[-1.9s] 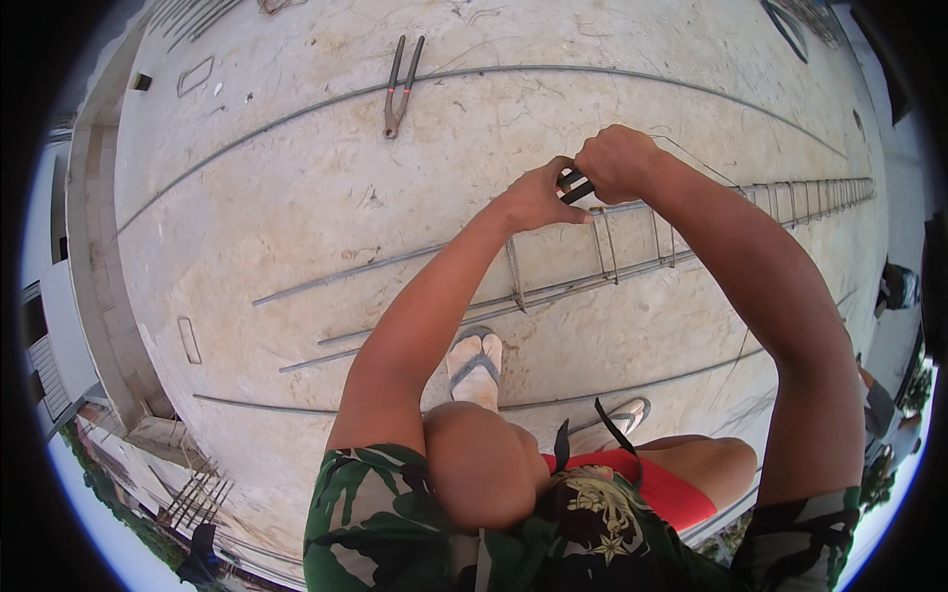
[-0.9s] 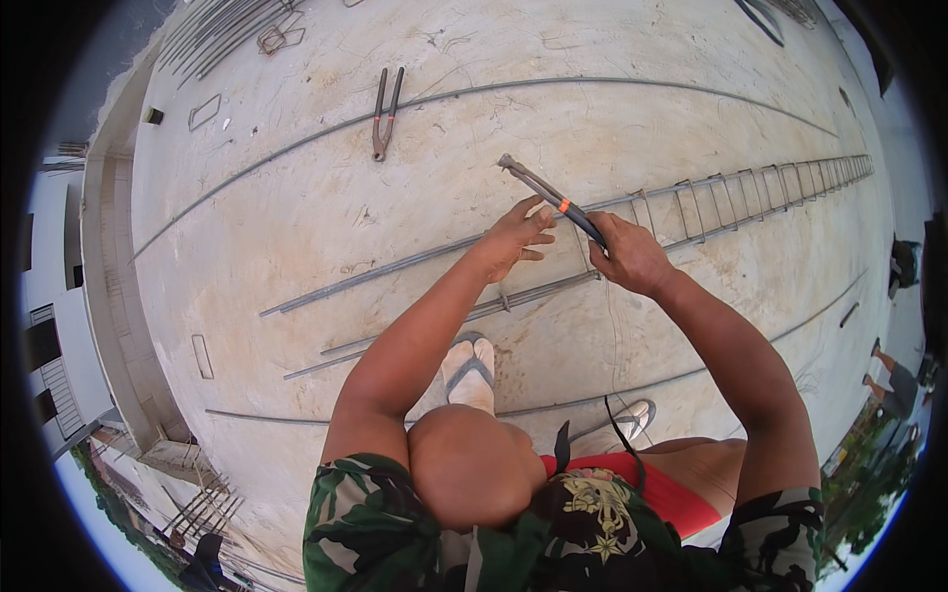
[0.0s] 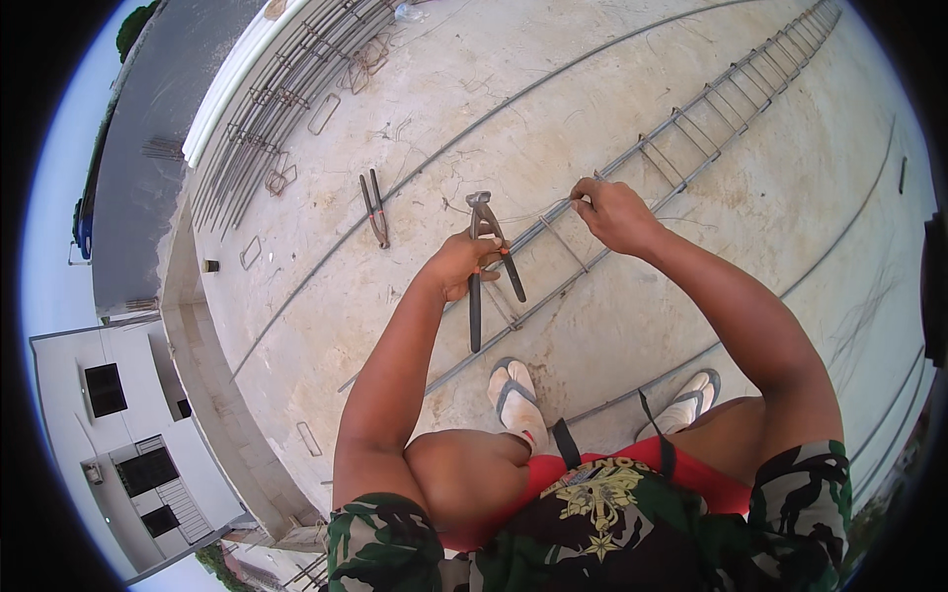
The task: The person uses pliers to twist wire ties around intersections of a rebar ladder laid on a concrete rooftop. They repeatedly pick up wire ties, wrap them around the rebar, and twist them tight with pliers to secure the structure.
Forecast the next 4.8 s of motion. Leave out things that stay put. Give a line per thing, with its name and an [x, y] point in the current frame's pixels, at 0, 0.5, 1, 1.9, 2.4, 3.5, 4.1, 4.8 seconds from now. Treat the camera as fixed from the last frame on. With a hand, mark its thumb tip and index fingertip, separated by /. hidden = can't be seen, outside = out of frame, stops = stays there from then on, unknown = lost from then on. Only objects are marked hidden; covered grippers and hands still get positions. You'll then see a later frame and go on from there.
black-handled pliers with orange bands: [486, 259] [526, 241] [428, 195] [470, 316] [474, 315] [573, 268] [496, 296] [476, 326]
long thin tie wire: [545, 209] [588, 242] [569, 229] [659, 271] [585, 230] [565, 306] [523, 292] [541, 253]
left hand: [500, 236]/[499, 237] [540, 246]/[516, 242] [380, 173]/[404, 139] [473, 294]/[453, 299] [480, 302]/[462, 312] [508, 317]/[507, 310] [482, 275]/[486, 281] [494, 255]/[497, 263]
right hand: [583, 203]/[582, 203] [605, 248]/[602, 249] [613, 239]/[617, 242] [583, 267]/[586, 266] [587, 233]/[598, 233] [584, 302]/[598, 290] [537, 298]/[548, 310] [571, 257]/[583, 267]

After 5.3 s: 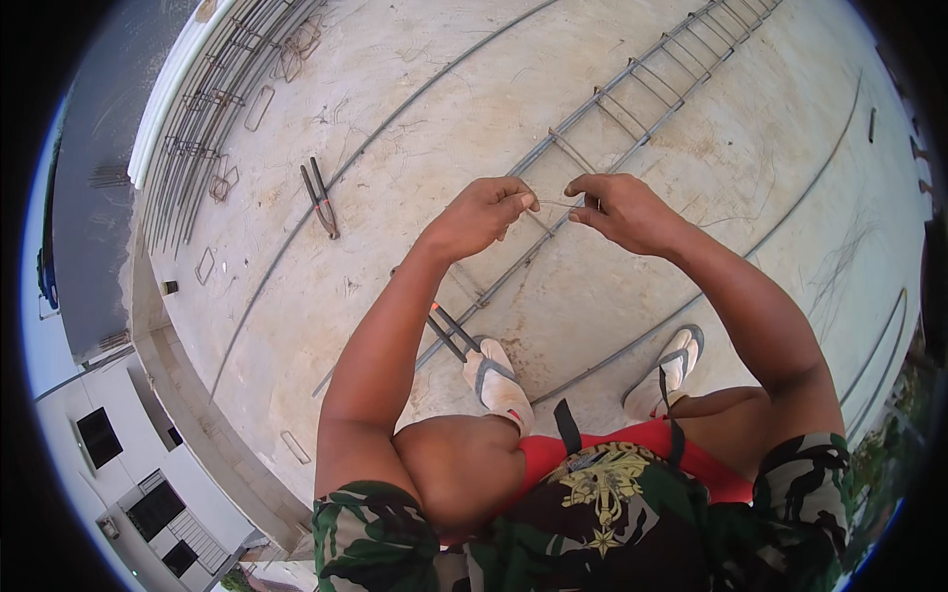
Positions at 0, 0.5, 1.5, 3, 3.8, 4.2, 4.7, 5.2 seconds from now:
long thin tie wire: [558, 204] [596, 241] [553, 233] [637, 252] [611, 254] [613, 267] [615, 276] [587, 267]
left hand: [536, 198]/[533, 212] [559, 211]/[549, 197] [521, 220]/[514, 233] [504, 242]/[499, 237] [515, 230]/[512, 233] [517, 232]/[512, 236] [528, 228]/[518, 234] [521, 228]/[524, 237]
right hand: [575, 211]/[578, 197] [620, 251]/[611, 249] [554, 238]/[549, 237] [532, 246]/[536, 248] [535, 248]/[537, 248] [535, 249]/[536, 248] [529, 247]/[539, 242] [532, 240]/[541, 241]

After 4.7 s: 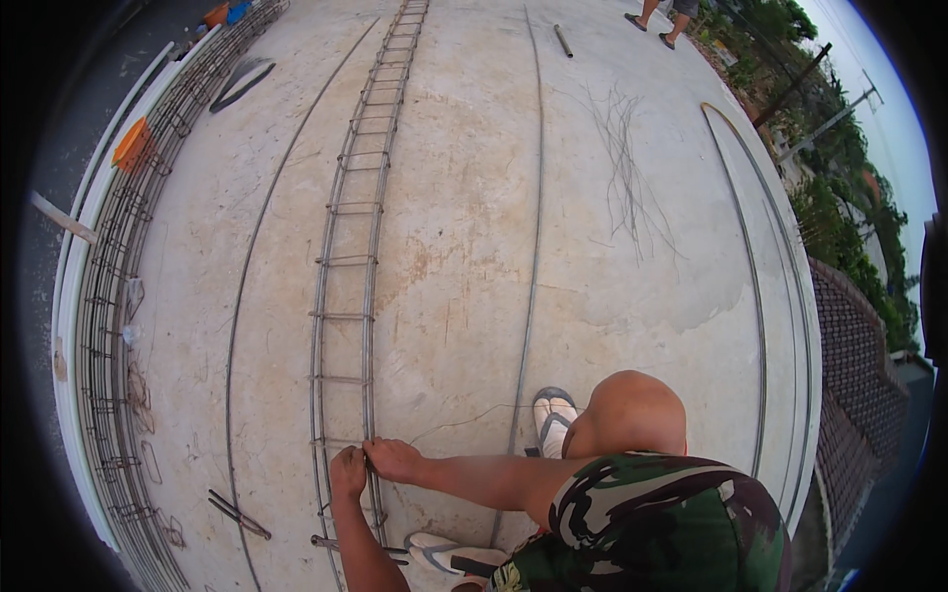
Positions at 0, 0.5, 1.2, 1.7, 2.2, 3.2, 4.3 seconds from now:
black-handled pliers with orange bands: [338, 545] [338, 545] [338, 545] [338, 545] [338, 545] [310, 492] [391, 434]
long thin tie wire: [441, 426] [421, 436] [427, 417] [451, 445] [389, 453] [412, 488] [438, 437]
left hand: [357, 451]/[359, 456] [359, 448]/[367, 452] [365, 444]/[373, 450] [371, 442]/[378, 447] [340, 456]/[338, 467] [306, 482]/[318, 473] [396, 480]/[387, 469]
right hand: [369, 462]/[374, 451] [370, 453]/[378, 446] [363, 447]/[367, 444] [397, 462]/[402, 460] [371, 438]/[379, 427] [362, 488]/[367, 472] [426, 408]/[402, 397]

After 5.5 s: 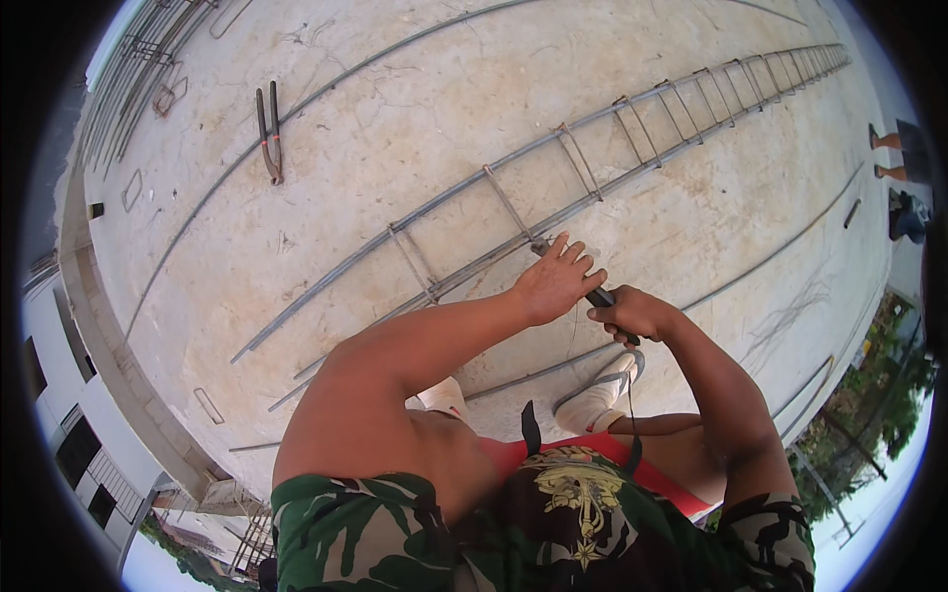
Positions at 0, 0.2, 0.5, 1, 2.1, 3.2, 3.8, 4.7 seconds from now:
black-handled pliers with orange bands: [592, 292] [591, 300] [601, 278] [593, 297] [590, 298] [587, 271] [603, 262] [603, 262]
long thin tie wire: [578, 318] [576, 325] [582, 316] [578, 324] [705, 356] [638, 330] [619, 235] [607, 219]
left hand: [583, 283]/[588, 275] [581, 290]/[588, 279] [583, 280]/[596, 272] [577, 287]/[589, 280] [568, 286]/[587, 278] [574, 265]/[583, 259] [590, 234]/[586, 222] [569, 216]/[574, 216]
right hand: [592, 317]/[608, 322] [590, 311]/[598, 322] [616, 301]/[632, 285] [609, 315]/[618, 309] [615, 301]/[603, 333] [620, 289]/[626, 281] [632, 250]/[629, 245] [636, 230]/[633, 231]

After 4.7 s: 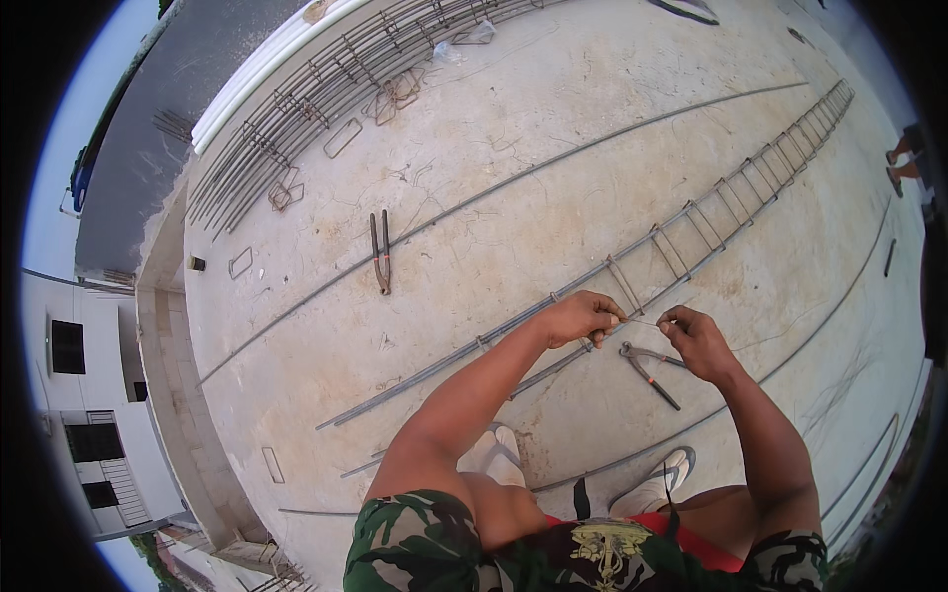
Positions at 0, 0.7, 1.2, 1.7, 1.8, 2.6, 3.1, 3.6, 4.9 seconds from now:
long thin tie wire: [646, 323] [653, 327] [653, 332] [734, 325] [735, 329] [669, 329] [651, 327] [635, 313] [635, 306]
left hand: [617, 324]/[623, 324] [619, 318]/[619, 314] [621, 320]/[627, 328] [598, 297]/[606, 298] [598, 301]/[603, 301] [607, 317]/[601, 295] [622, 289]/[615, 272] [634, 288]/[624, 280] [639, 295]/[627, 300]
right hand: [666, 327]/[666, 329] [668, 337]/[667, 336] [669, 338]/[669, 342] [661, 313]/[662, 310] [660, 315]/[660, 310] [692, 339]/[686, 339] [662, 335]/[653, 329] [644, 319]/[634, 314] [638, 313]/[632, 314]

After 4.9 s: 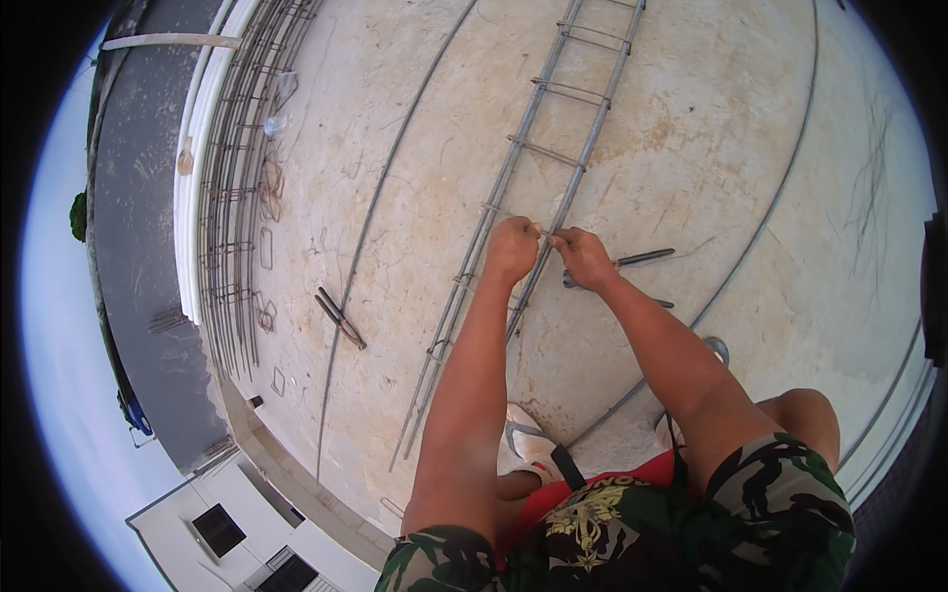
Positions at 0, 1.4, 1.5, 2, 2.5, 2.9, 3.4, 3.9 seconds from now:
long thin tie wire: [547, 234] [553, 245] [555, 244] [551, 238] [551, 240] [554, 239] [551, 241] [569, 244]
left hand: [536, 226]/[533, 235] [560, 264]/[553, 258] [562, 265]/[555, 257] [544, 248]/[550, 243] [542, 243]/[539, 243] [547, 242]/[540, 241] [544, 236]/[541, 242] [556, 229]/[560, 242]
right hand: [553, 239]/[556, 239] [557, 240]/[561, 238] [558, 239]/[562, 238] [557, 240]/[565, 241] [558, 242]/[568, 244] [561, 244]/[568, 246] [554, 253]/[563, 240] [581, 251]/[587, 242]

